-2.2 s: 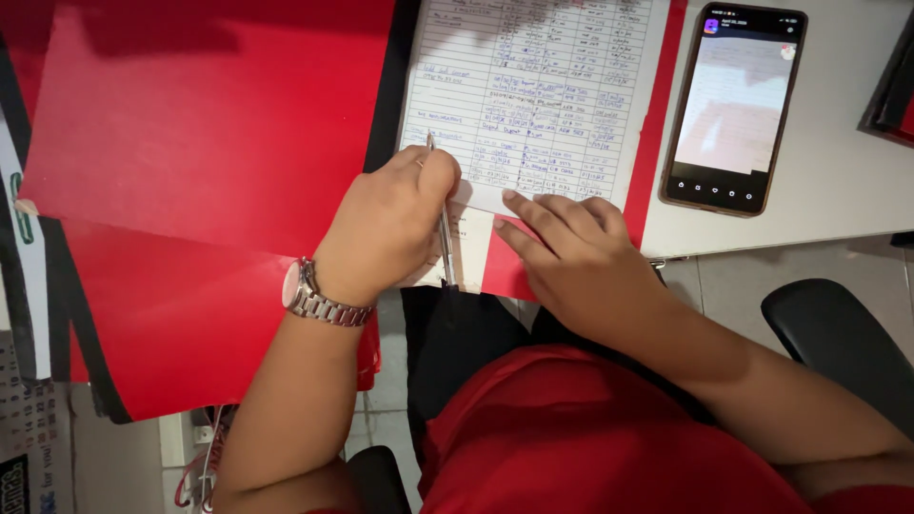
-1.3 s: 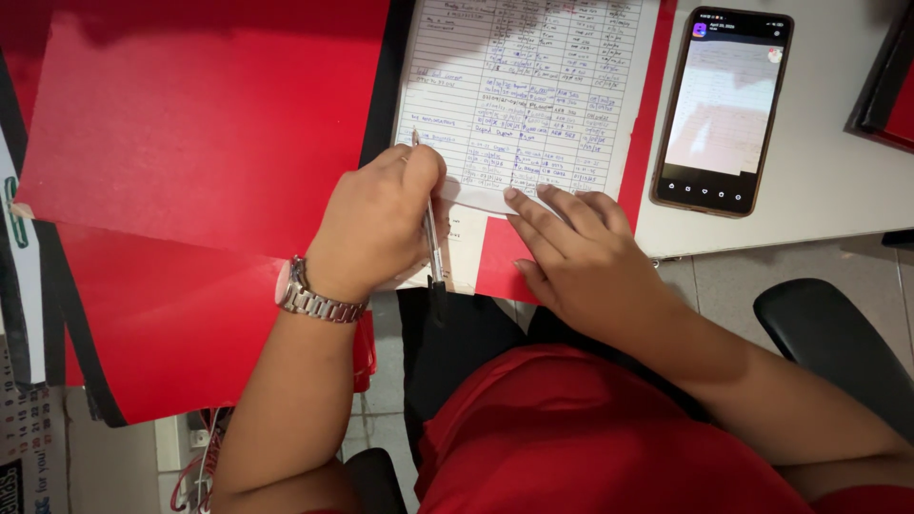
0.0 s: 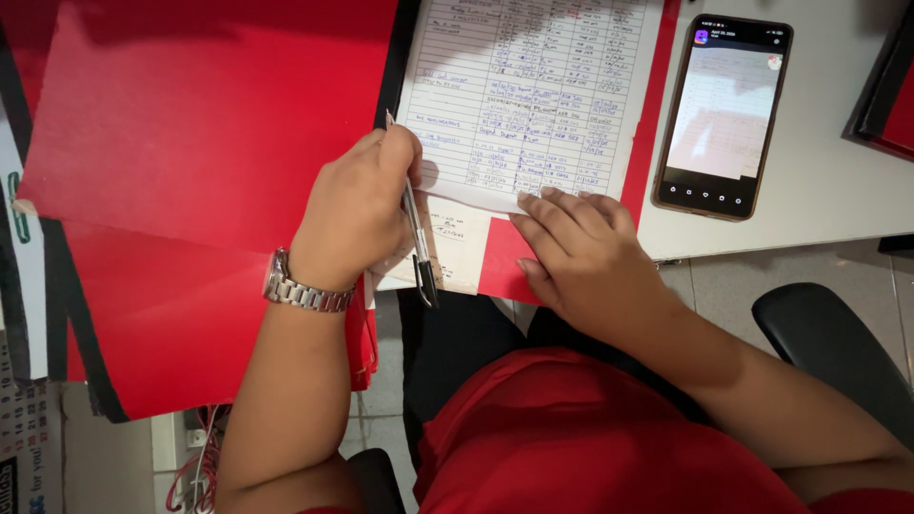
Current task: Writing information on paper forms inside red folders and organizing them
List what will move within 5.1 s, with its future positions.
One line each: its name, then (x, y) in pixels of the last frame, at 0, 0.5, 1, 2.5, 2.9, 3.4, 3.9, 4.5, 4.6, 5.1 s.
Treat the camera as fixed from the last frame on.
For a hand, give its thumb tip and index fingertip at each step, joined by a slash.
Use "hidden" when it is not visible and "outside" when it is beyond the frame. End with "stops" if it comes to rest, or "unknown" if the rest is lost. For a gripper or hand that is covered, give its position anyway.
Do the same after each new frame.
black-capped ballpoint pen: (413, 214) (347, 222) (387, 63) (475, 205) (480, 178) (316, 94) (324, 68) (349, 67) (355, 68) (346, 60)
handwritten paper form: (526, 100) (518, 56) outside (512, 28) (499, 44) outside outside outside (543, 3) (544, 12)
left hand: (420, 200)/(406, 172) (384, 134)/(342, 168) (464, 28)/(445, 21) (476, 191)/(482, 166) (480, 135)/(473, 138) (390, 24)/(385, 24) (427, 62)/(390, 81) (418, 80)/(397, 96) stops
right hand: (516, 261)/(518, 217) (553, 205)/(579, 124) (682, 80)/(641, 43) (563, 191)/(565, 128) (556, 207)/(570, 113) (627, 44)/outside (636, 57)/(656, 22) (636, 68)/(657, 39) stops

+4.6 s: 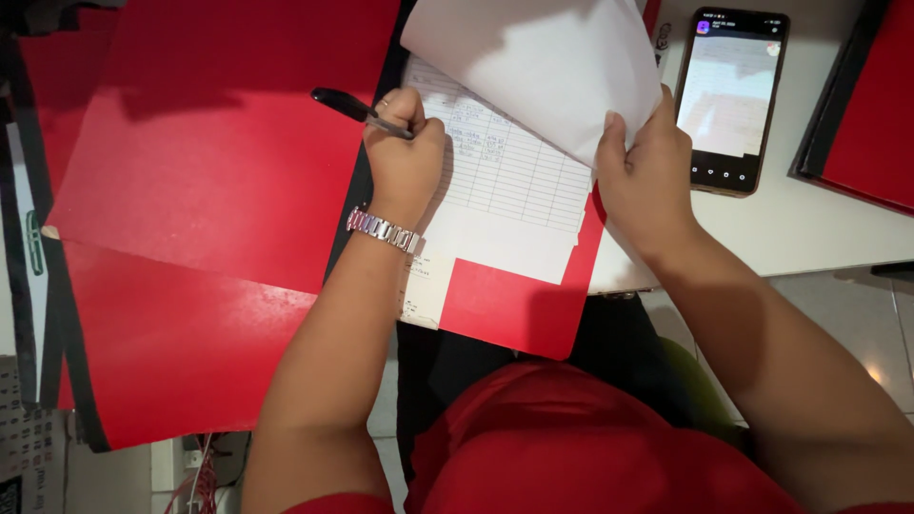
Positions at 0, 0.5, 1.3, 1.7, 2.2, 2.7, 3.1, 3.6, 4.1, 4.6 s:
black-capped ballpoint pen: (367, 116) (359, 108) (352, 113) (377, 112) (368, 103) (374, 101) (379, 96) (381, 96) (386, 110) (391, 104)
handwritten paper form: (536, 64) (536, 71) (536, 72) (536, 75) (535, 75) (535, 77) (537, 76) (533, 75) (525, 72) (512, 64)
left hand: (424, 128)/(405, 140) (428, 126)/(406, 137) (437, 127)/(412, 137) (439, 127)/(416, 136) (442, 125)/(415, 134) (445, 125)/(415, 133) (449, 126)/(421, 133) (456, 128)/(428, 136) (465, 131)/(436, 139) (463, 127)/(438, 133)
right hand: (616, 119)/(634, 97) (614, 120)/(636, 92) (613, 121)/(632, 92) (612, 120)/(629, 93) (613, 120)/(628, 93) (611, 118)/(630, 90) (612, 119)/(631, 90) (612, 119)/(626, 93) (608, 120)/(623, 96) (597, 128)/(610, 111)

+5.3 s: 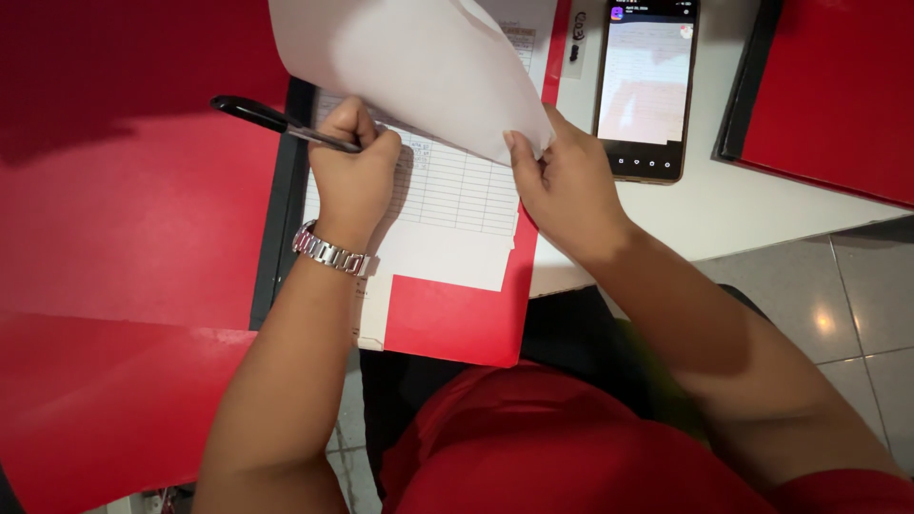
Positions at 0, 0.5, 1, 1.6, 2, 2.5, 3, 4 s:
black-capped ballpoint pen: (291, 127) (289, 135) (310, 131) (300, 127) (305, 125) (322, 136) stops

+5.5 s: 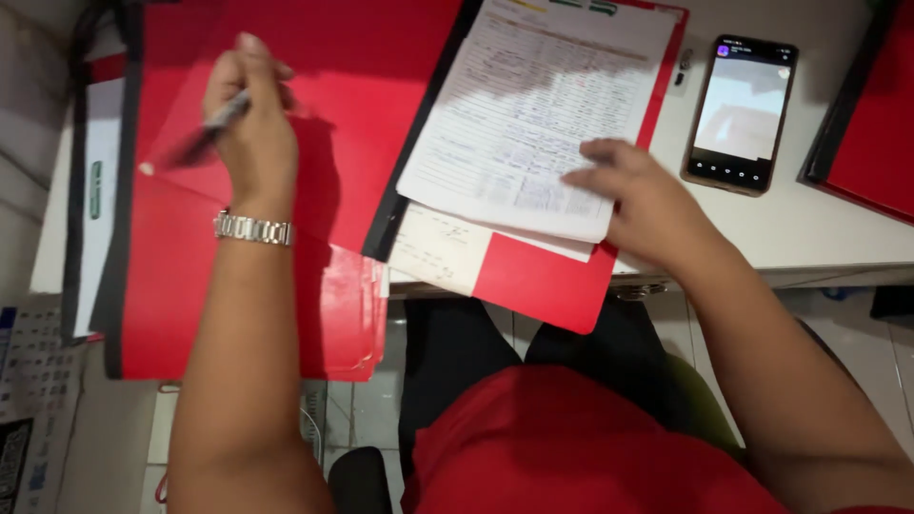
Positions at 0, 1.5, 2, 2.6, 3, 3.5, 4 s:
black-capped ballpoint pen: (217, 121) (472, 78) (262, 118) (627, 152) (651, 151) stops
red folder with fastened forms: (411, 128) (572, 108) (307, 148) (289, 163) stops
left hand: (243, 48)/(283, 86) (487, 63)/(438, 60) (229, 87)/(213, 69) (628, 116)/(646, 92) (670, 199)/(648, 123) (671, 204)/(652, 124) (675, 217)/(652, 135)
right hand: (620, 220)/(566, 179) (647, 213)/(682, 160) (563, 223)/(537, 203) (674, 208)/(699, 162) (659, 245)/(692, 166) (659, 242)/(699, 159) (675, 254)/(724, 167)

